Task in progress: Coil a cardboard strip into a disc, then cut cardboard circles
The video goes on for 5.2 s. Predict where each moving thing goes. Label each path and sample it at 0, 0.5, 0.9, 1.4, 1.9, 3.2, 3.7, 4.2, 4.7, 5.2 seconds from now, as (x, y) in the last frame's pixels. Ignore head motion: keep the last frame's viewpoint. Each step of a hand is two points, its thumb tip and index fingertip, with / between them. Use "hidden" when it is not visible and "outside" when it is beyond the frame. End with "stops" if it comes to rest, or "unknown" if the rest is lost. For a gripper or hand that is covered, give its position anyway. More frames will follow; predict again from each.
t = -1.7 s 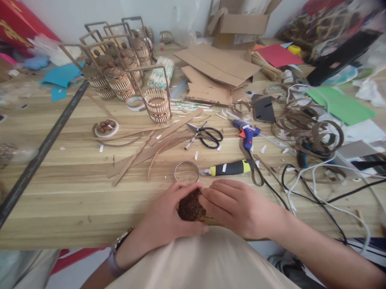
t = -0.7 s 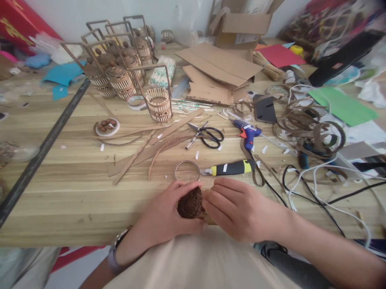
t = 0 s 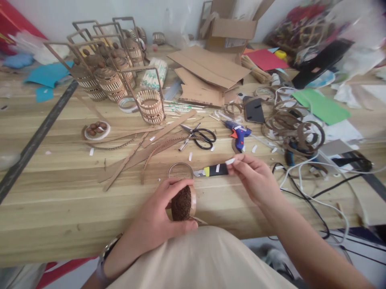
coiled cardboard disc: (183, 203) (183, 204) (182, 198) (183, 198) (184, 198) (196, 165) (192, 165) (188, 175) stops
black and yellow utility knife: (215, 170) (215, 170) (215, 170) (215, 170) (215, 170) (215, 170) (215, 170) (215, 170) (209, 176) (216, 169)
thin cardboard ring: (181, 173) (181, 173) (181, 173) (181, 173) (181, 173) hidden hidden (169, 162) (165, 153) (165, 153)
white tape backing scrap: (230, 161) (277, 156) hidden hidden hidden hidden hidden hidden hidden hidden
left hand: (195, 222)/(195, 182) (192, 221)/(193, 185) (193, 213)/(191, 180) (194, 214)/(193, 178) (191, 214)/(197, 182) (196, 176)/(208, 170) (193, 178)/(202, 173) (191, 191)/(200, 183) (191, 186)/(202, 179) (189, 185)/(198, 180)
right hand: (231, 162)/(230, 166) (278, 156)/(275, 157) (262, 160)/(258, 160) (205, 202)/(205, 210) (203, 198)/(204, 207) (206, 177)/(208, 179) (202, 177)/(196, 161) (189, 162)/(181, 159) (213, 173)/(209, 162) (226, 172)/(221, 163)

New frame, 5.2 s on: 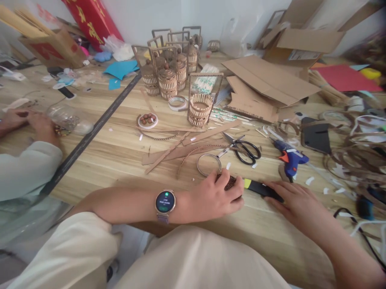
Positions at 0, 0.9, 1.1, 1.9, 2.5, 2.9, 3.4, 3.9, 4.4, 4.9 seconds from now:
coiled cardboard disc: (229, 184) (228, 189) (230, 191) (226, 197) (226, 195) (224, 187) (226, 193) (225, 188) stops
blue hot glue gun: (291, 157) (291, 157) (291, 157) (323, 146) (317, 204) (277, 197) (275, 207) (276, 206) (308, 225) (297, 227)
black and yellow utility knife: (263, 189) (276, 192) (276, 192) (291, 200) stops
left hand: (229, 196)/(238, 194) (226, 202)/(239, 171) (231, 204)/(245, 177) (227, 210)/(230, 183) (238, 219)/(232, 178) (235, 202)/(235, 175) (238, 208)/(238, 180) (234, 202)/(240, 182) (227, 200)/(238, 174) (227, 203)/(243, 179)
right hand: (266, 195)/(260, 184) (279, 187)/(282, 196) (279, 180)/(281, 190) (317, 160)/(319, 161) (284, 210)/(278, 208) (244, 196)/(254, 197) (238, 202)/(246, 202) (240, 201)/(250, 201) (296, 239)/(273, 223) (284, 244)/(281, 239)

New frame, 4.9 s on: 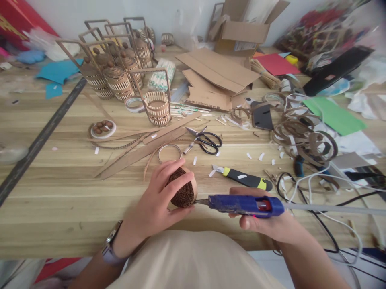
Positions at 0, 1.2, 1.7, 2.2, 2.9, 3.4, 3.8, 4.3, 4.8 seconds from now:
coiled cardboard disc: (183, 189) (184, 198) (184, 202) (184, 208) (184, 204) (183, 203) (181, 203) (179, 201) (179, 192)
blue hot glue gun: (244, 206) (246, 213) (248, 219) (253, 223) (251, 222) (251, 221) (245, 218) (248, 214) (245, 203)
left hand: (190, 200)/(195, 175) (198, 216)/(199, 186) (198, 222)/(200, 190) (197, 224)/(203, 195) (196, 219)/(202, 190) (196, 218)/(201, 189) (195, 220)/(197, 187) (188, 210)/(195, 184) (183, 208)/(179, 174)
right hand: (235, 226)/(236, 219) (246, 241)/(251, 229) (253, 251)/(253, 229) (260, 259)/(255, 234) (251, 254)/(253, 234) (250, 253)/(256, 230) (246, 247)/(252, 231) (248, 237)/(245, 231) (235, 210)/(232, 211)

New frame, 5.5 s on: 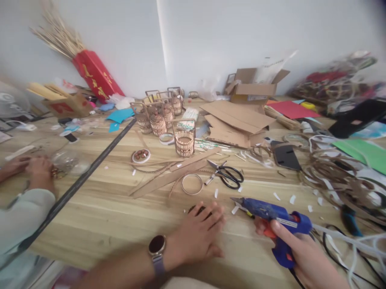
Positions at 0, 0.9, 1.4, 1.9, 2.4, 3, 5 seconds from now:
coiled cardboard disc: (201, 213) (204, 226) stops
blue hot glue gun: (276, 221) (261, 210) (254, 205) (252, 207) (253, 206) (251, 205) hidden
left hand: (227, 261)/(230, 221) (153, 151)/(152, 147) (181, 184)/(183, 185) (204, 223)/(209, 220) (208, 219)/(210, 216) (206, 215)/(210, 214) (200, 205)/(197, 197)

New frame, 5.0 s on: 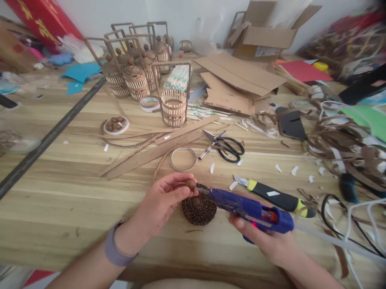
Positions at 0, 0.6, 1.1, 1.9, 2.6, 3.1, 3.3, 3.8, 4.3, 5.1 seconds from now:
blue hot glue gun: hidden (250, 211) (250, 212) (252, 210) (252, 213) (253, 212) (253, 213) (251, 214) (269, 205) hidden
left hand: (196, 189)/(192, 176) (195, 190)/(191, 177) (196, 191)/(192, 177) (196, 191)/(192, 178) (196, 192)/(191, 179) (196, 191)/(191, 179) (195, 190)/(190, 178) (195, 193)/(188, 182) (192, 187)/(186, 179) (198, 208)/(211, 204)

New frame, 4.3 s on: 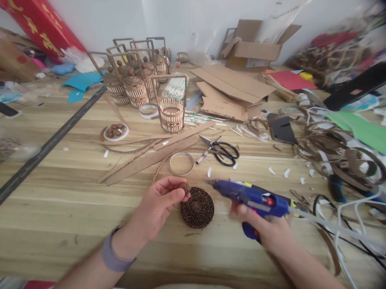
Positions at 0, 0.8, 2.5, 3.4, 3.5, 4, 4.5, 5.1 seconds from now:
blue hot glue gun: (252, 200) (269, 202) (342, 178) (354, 216) stops
small brown bead: (185, 189) hidden hidden hidden hidden hidden hidden (197, 201)
left hand: (189, 190)/(184, 183) (196, 211)/(208, 207) (193, 205)/(198, 210) (192, 205)/(199, 209) (192, 206)/(200, 207) (195, 205)/(200, 207) (200, 208)/(204, 215) (185, 209)/(188, 200)
right hand: (231, 201)/(232, 207) (249, 210)/(236, 189) (278, 171)/(298, 179) (251, 134)/(244, 134) (256, 133)/(244, 129) (245, 149)/(238, 151) (210, 191)/(207, 192) (212, 199)/(205, 194)

